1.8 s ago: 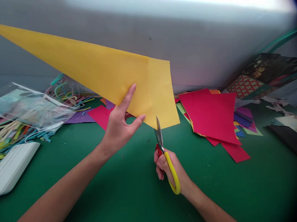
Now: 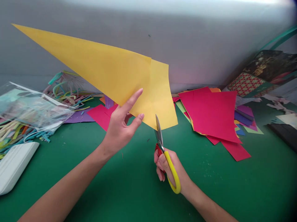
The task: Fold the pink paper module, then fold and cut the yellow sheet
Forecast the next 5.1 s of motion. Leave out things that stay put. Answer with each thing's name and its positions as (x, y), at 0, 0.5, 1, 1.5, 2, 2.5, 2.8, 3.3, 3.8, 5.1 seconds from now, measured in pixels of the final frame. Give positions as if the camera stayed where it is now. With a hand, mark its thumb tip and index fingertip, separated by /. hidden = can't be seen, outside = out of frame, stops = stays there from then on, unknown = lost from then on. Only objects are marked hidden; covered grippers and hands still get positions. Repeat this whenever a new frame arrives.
folded yellow paper sheet: (126, 78) (128, 86) (161, 123) (159, 123) (159, 126) (160, 127) (158, 125) (158, 124) (152, 117) (114, 91)
scissors with yellow and red handles: (164, 152) (176, 140) (183, 133) (189, 127) (191, 127) (193, 128) (194, 128) (196, 127) (194, 127) (163, 149)
left hand: (146, 116)/(141, 90) (132, 106)/(126, 87) (154, 129)/(150, 103) (142, 112)/(143, 107) (155, 128)/(152, 131) (145, 117)/(142, 121) (152, 124)/(150, 128) (157, 135)/(151, 141) (155, 133)/(152, 136) (142, 113)/(139, 122)
right hand: (158, 153)/(156, 162) (165, 138)/(165, 145) unknown

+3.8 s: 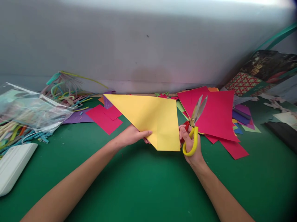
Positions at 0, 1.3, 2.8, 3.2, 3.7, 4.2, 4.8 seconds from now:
folded yellow paper sheet: (151, 117) (113, 91) (110, 89) (113, 90) stops
scissors with yellow and red handles: (193, 126) (162, 149) stops
left hand: (154, 132)/(152, 135) (141, 113)/(139, 122) (141, 113)/(139, 122) (143, 114)/(140, 124) (145, 116)/(142, 124) (144, 116)/(142, 119) (143, 115)/(140, 115)
right hand: (181, 127)/(180, 131) (158, 149)/(155, 160) (160, 151)/(154, 163) (159, 151)/(154, 162) (156, 152)/(155, 161) (156, 153)/(155, 161) (157, 154)/(152, 162)

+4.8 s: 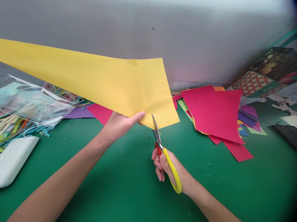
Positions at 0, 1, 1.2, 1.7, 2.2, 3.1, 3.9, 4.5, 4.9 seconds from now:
folded yellow paper sheet: (117, 85) (129, 91) (140, 98) (147, 101) stops
left hand: (145, 112)/(142, 112) (153, 119)/(149, 124) (155, 122)/(152, 124) (156, 123)/(153, 121) (155, 123)/(152, 124) (156, 123)/(153, 122) (157, 125)/(153, 123) (154, 121)/(152, 123) (154, 121)/(150, 126)

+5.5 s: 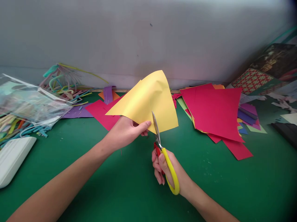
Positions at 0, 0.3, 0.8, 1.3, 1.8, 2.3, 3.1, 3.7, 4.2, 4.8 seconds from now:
folded yellow paper sheet: (148, 104) (147, 104) (147, 104) (147, 104) (147, 105) (147, 105) (140, 101) (131, 93) (131, 94) (139, 100)
left hand: (154, 123)/(151, 125) (154, 123)/(151, 125) (154, 123)/(151, 125) (154, 123)/(151, 125) (154, 123)/(151, 126) (154, 123)/(151, 127) (144, 110)/(141, 123) (145, 111)/(141, 112) (145, 111)/(141, 111) (149, 116)/(145, 116)

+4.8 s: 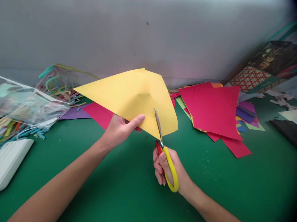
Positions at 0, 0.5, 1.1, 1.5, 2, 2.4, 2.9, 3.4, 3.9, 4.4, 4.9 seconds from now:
folded yellow paper sheet: (137, 99) (140, 103) (140, 104) (140, 103) (140, 103) (141, 103) (141, 104) (141, 101) (148, 107) (151, 111) (151, 111)
scissors with yellow and red handles: (163, 147) (165, 147) (165, 147) (165, 147) (166, 148) (166, 148) (165, 148) (166, 147) (169, 146) stops
left hand: (147, 115)/(143, 116) (150, 120)/(146, 121) (150, 120)/(146, 122) (150, 120)/(146, 122) (150, 121)/(146, 123) (151, 121)/(148, 122) (151, 121)/(148, 122) (151, 122)/(148, 123) (155, 127)/(152, 126) (158, 132)/(157, 131) (159, 132)/(157, 132)
right hand: (158, 150)/(154, 160) (160, 150)/(153, 157) (160, 150)/(155, 158) (160, 151)/(156, 159) (160, 152)/(156, 160) (160, 152)/(156, 161) (157, 154)/(157, 162) (160, 151)/(156, 161) (167, 147)/(153, 155) stops

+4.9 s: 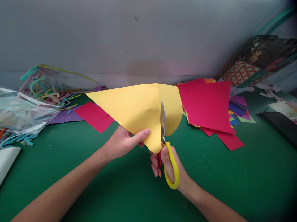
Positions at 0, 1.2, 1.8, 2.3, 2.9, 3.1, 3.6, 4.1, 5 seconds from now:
folded yellow paper sheet: (143, 110) (144, 111) (143, 110) (145, 110) (137, 104) (136, 103) (134, 103) (133, 102) (141, 113)
scissors with yellow and red handles: (165, 144) (165, 144) (165, 144) (165, 143) (165, 143) (165, 142) (165, 143) (166, 143) (171, 139)
left hand: (152, 131)/(151, 131) (153, 132)/(150, 133) (153, 131)/(150, 132) (129, 108)/(136, 116) (135, 113)/(131, 114) (134, 112)/(131, 112) (135, 114)/(131, 116) (134, 114)/(130, 117) (143, 123)/(139, 123)
right hand: (162, 145)/(153, 155) (161, 147)/(152, 156) (160, 147)/(151, 156) (159, 147)/(154, 157) (160, 146)/(154, 156) (159, 146)/(154, 155) (158, 148)/(154, 156) (156, 148)/(154, 156) (168, 139)/(150, 143)

